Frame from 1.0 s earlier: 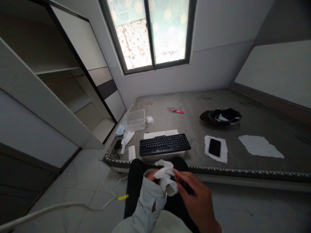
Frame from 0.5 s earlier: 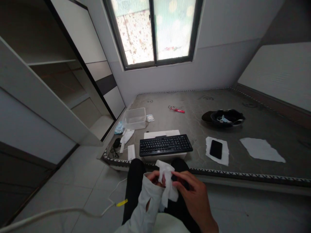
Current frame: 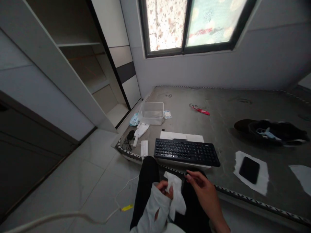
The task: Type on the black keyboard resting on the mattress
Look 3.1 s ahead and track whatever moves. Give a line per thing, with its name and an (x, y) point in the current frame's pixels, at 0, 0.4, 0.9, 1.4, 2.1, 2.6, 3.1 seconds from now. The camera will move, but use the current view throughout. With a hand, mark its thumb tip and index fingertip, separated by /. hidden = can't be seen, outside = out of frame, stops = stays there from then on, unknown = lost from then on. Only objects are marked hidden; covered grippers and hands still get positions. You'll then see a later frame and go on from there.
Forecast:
white tissue wipe: (176, 193) (165, 187) (161, 183) stops
small black keycap: (186, 175) (167, 151) (161, 148) stops
left hand: (173, 183)/(171, 189) (160, 179)/(163, 185) (157, 176)/(159, 181) stops
right hand: (187, 175)/(186, 172) (167, 151)/(167, 151) (162, 148)/(162, 148) stops

